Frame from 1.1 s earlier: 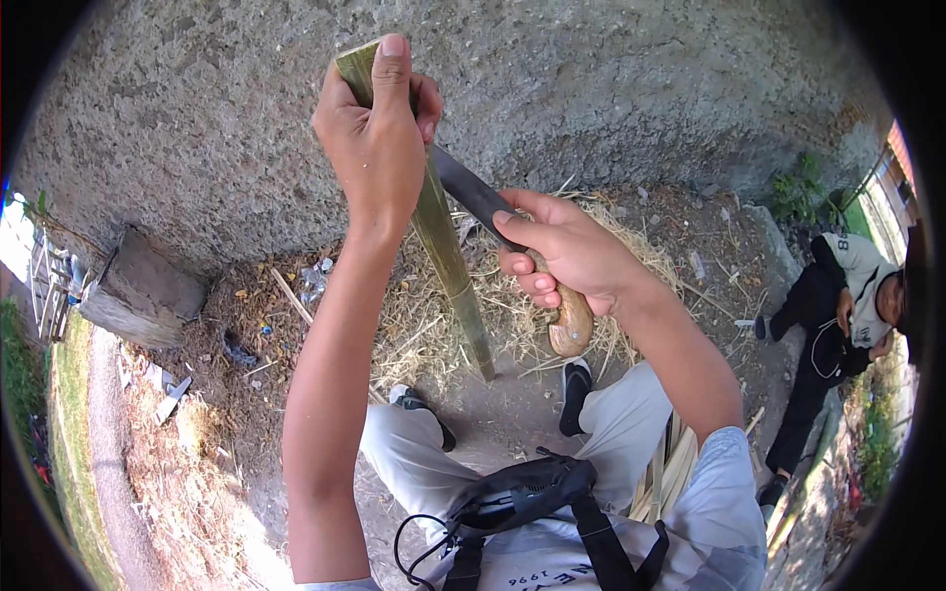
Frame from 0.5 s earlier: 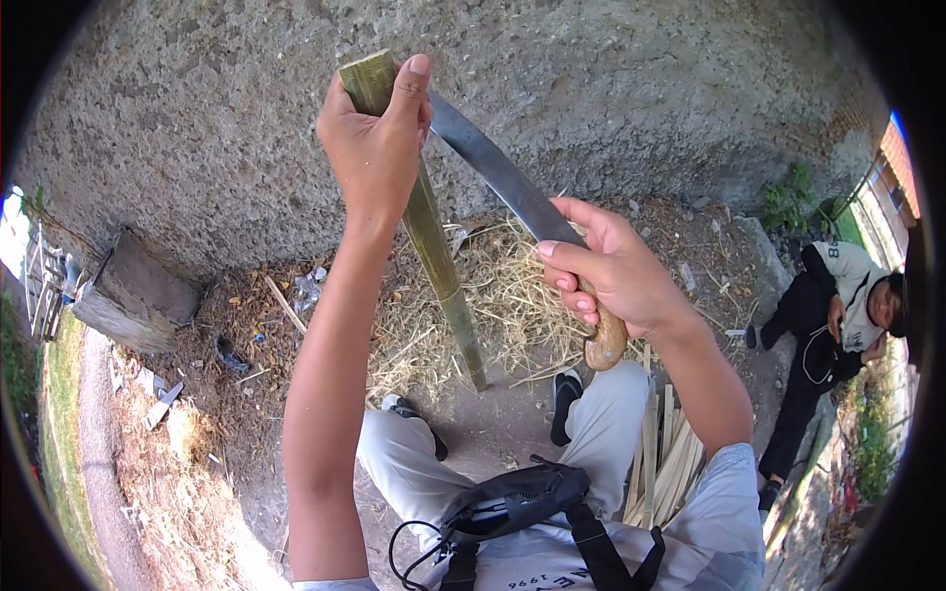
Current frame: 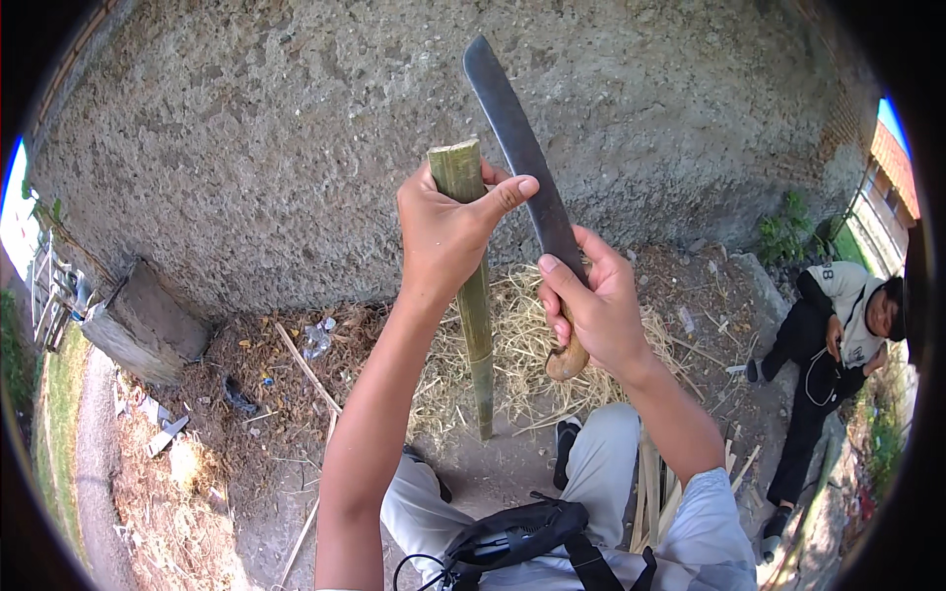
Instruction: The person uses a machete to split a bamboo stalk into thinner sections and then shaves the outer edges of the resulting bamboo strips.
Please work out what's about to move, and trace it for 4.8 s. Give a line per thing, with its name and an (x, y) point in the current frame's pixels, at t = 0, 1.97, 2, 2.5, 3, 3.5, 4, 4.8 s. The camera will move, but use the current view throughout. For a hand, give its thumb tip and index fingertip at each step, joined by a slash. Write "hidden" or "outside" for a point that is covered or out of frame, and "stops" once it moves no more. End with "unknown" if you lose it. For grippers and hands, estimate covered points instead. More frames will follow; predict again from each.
green bamboo strip: (475, 303) (445, 305) (444, 304) (450, 301) (466, 309) (472, 315) (470, 309) (487, 311)
machete with wooden handle: (544, 202) (571, 242) (568, 245) (507, 295) (491, 311) (496, 345) (491, 299) (511, 305)
left hand: (528, 180)/(493, 191) (409, 149)/(421, 150) (402, 148)/(411, 144) (402, 144)/(409, 165) (428, 141)/(424, 162) (417, 156)/(419, 161) (421, 157)/(420, 166) (449, 158)/(453, 168)
right hand: (544, 260)/(538, 238) (587, 304)/(570, 287) (584, 307)/(568, 290) (527, 336)/(509, 327) (506, 362)/(495, 350) (514, 377)/(504, 371) (506, 347)/(500, 349) (514, 327)/(509, 322)

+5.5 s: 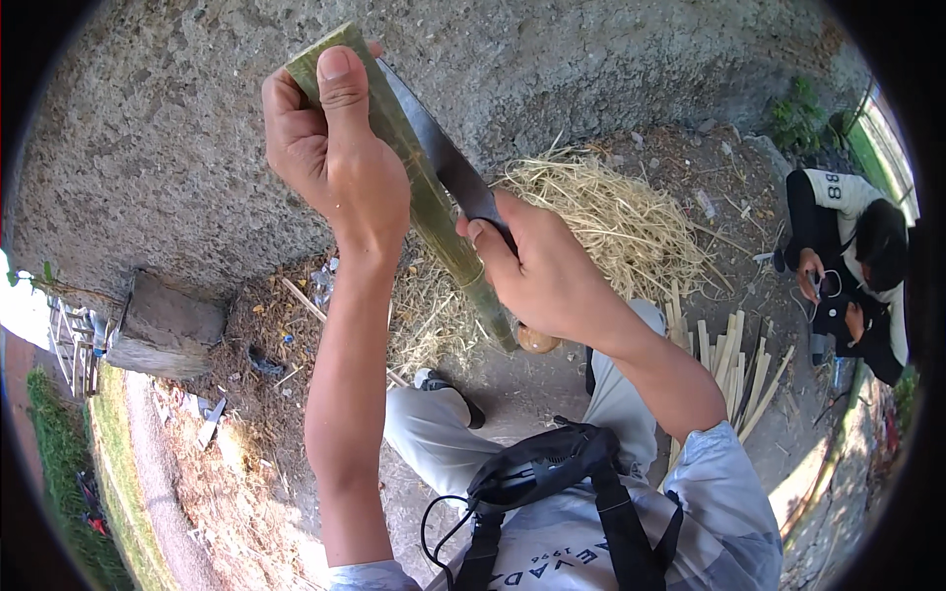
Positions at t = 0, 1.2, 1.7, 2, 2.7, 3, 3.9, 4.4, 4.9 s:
green bamboo strip: (427, 207) (409, 219) (409, 219) (401, 216) (380, 220) (365, 219) (382, 229) (388, 225) (410, 217)
machete with wooden handle: (466, 186) (479, 254) (480, 258) (488, 291) (442, 255) (448, 270) (460, 257) (469, 261) (484, 259)
left hand: (331, 60)/(344, 62) (303, 59)/(314, 83) (295, 68)/(310, 88) (280, 70)/(294, 91) (242, 94)/(254, 114) (233, 97)/(244, 115) (258, 85)/(276, 105) (266, 82)/(284, 98) (304, 69)/(322, 82)
right hand: (485, 240)/(482, 241) (487, 285)/(485, 286) (500, 295)/(500, 294) (491, 309)/(504, 317) (468, 293)/(475, 295) (467, 306)/(481, 312) (476, 298)/(481, 298) (483, 290)/(496, 293) (494, 292)/(508, 298)

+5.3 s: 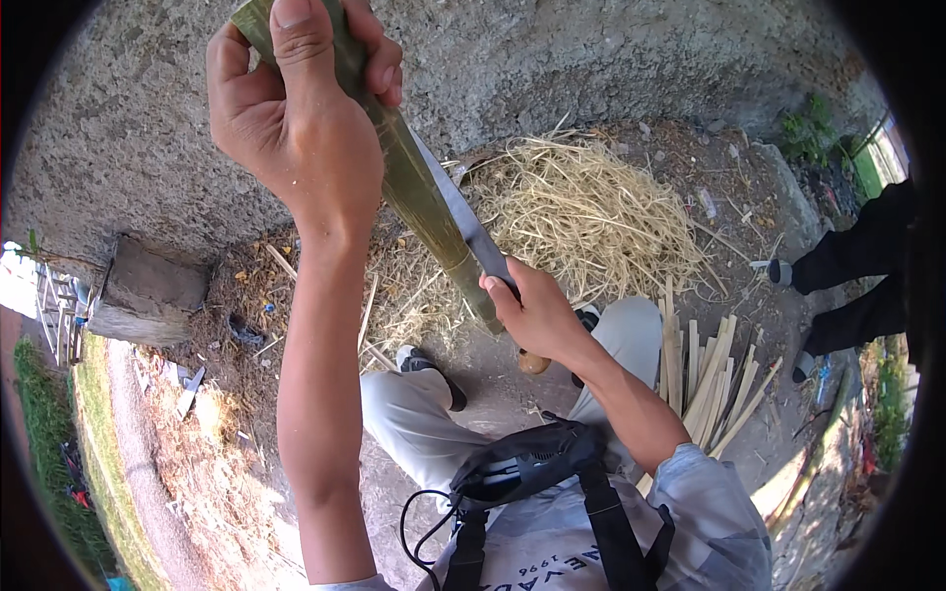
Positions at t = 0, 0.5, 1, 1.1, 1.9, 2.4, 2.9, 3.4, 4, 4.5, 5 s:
green bamboo strip: (417, 197) (393, 203) (388, 199) (390, 196) (396, 207) (371, 211) (369, 206) (384, 207) (412, 204) (413, 209) (402, 217)
machete with wooden handle: (485, 250) (473, 265) (457, 252) (472, 270) (477, 276) (475, 284) (485, 295) (494, 300) (493, 278) (500, 284) (502, 316)
left hand: outside/(323, 21) (256, 27)/(270, 48) (233, 29)/(254, 47) (236, 23)/(257, 43) (250, 25)/(264, 37) (219, 46)/(237, 62) (218, 43)/(234, 57) (227, 27)/(248, 45) outside outside outside/(311, 12)
right hand: (493, 291)/(496, 291) (482, 311)/(487, 309) (480, 305)/(490, 307) (479, 300)/(489, 300) (485, 300)/(496, 303) (485, 308)/(494, 310) (494, 312)/(501, 310) (510, 318)/(513, 319) (504, 309)/(508, 306) (507, 311)/(504, 315) (514, 336)/(516, 327)

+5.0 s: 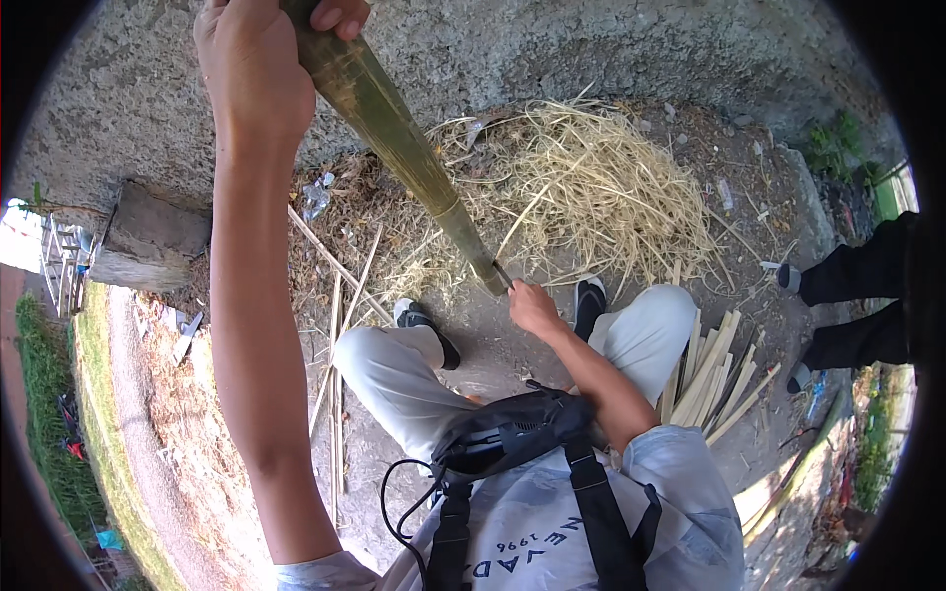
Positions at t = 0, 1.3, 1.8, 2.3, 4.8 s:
green bamboo strip: (401, 148) (378, 159) (372, 153) (380, 161) hidden
machete with wooden handle: (504, 276) (509, 297) (509, 302) (513, 308) hidden
left hand: outside outside outside/(230, 7) outside/(225, 8) unknown
right hand: (515, 298)/(518, 290) (512, 312)/(513, 313) (516, 324)/(518, 321) (520, 331)/(520, 330) (585, 233)/(586, 235)

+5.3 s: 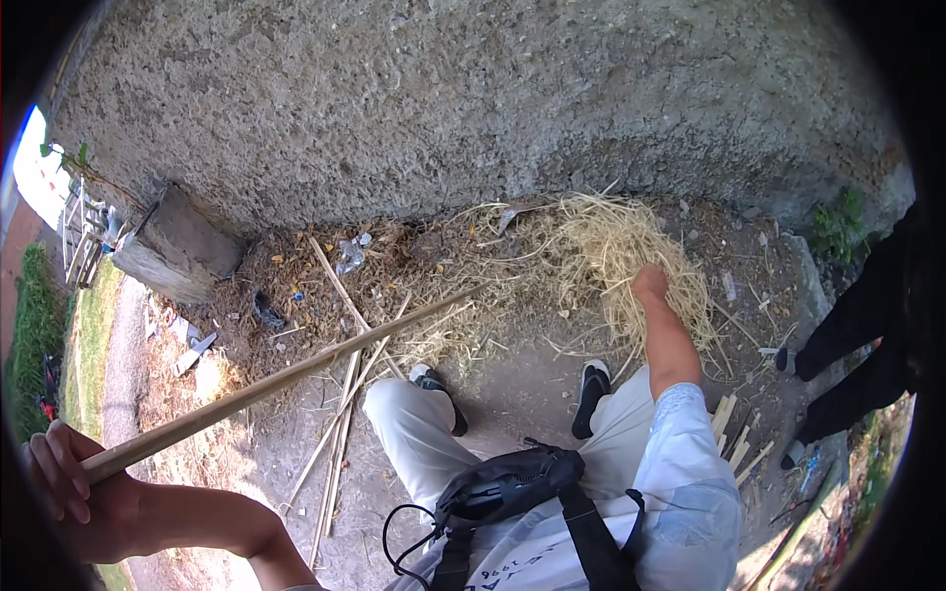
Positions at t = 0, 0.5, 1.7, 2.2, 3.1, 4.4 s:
green bamboo strip: hidden (308, 393) (467, 316) (494, 239) (487, 229) (505, 206)
machete with wooden handle: hidden (607, 289) (570, 326) (561, 269) (607, 266) (607, 269)
right hand: (641, 279)/(641, 277) (620, 305)/(623, 309) (601, 339)/(597, 340) (570, 287)/(569, 293) (593, 268)/(593, 280) (591, 273)/(592, 283)

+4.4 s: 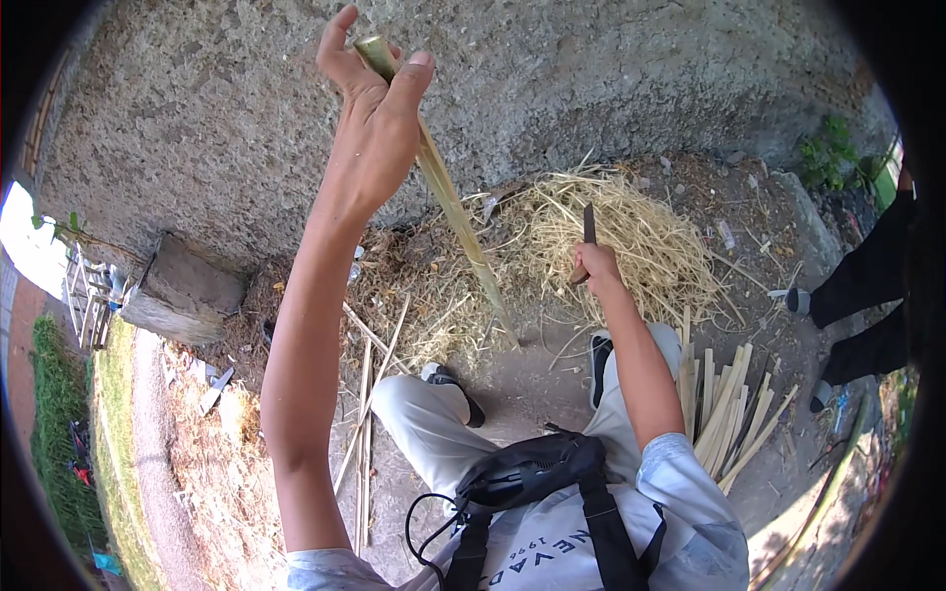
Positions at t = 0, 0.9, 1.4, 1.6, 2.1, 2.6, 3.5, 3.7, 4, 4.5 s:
green bamboo strip: (442, 189) (481, 176) (462, 186) (440, 190) (441, 219) (446, 212) (421, 194) (422, 200) (433, 183) (414, 189)
machete with wooden handle: (590, 236) (529, 101) (514, 139) (505, 229) (501, 221) (508, 222) (472, 239) (497, 283) (471, 223) (473, 252)
left hand: (420, 56)/(407, 48) (477, 29)/(465, 3) (435, 26)/(430, 9) (409, 32)/(389, 11) (396, 47)/(387, 38) (398, 47)/(384, 37) (334, 57)/(321, 48) (334, 61)/(315, 54) (361, 43)/(340, 38) (325, 56)/(309, 53)
right hand: (575, 244)/(577, 253) (541, 114)/(526, 141) (516, 168)/(501, 181) (514, 245)/(505, 259) (510, 242)/(493, 250) (519, 270)/(500, 266) (502, 287)/(498, 306) (498, 305)/(500, 320) (503, 283)/(491, 302) (494, 305)/(488, 320)

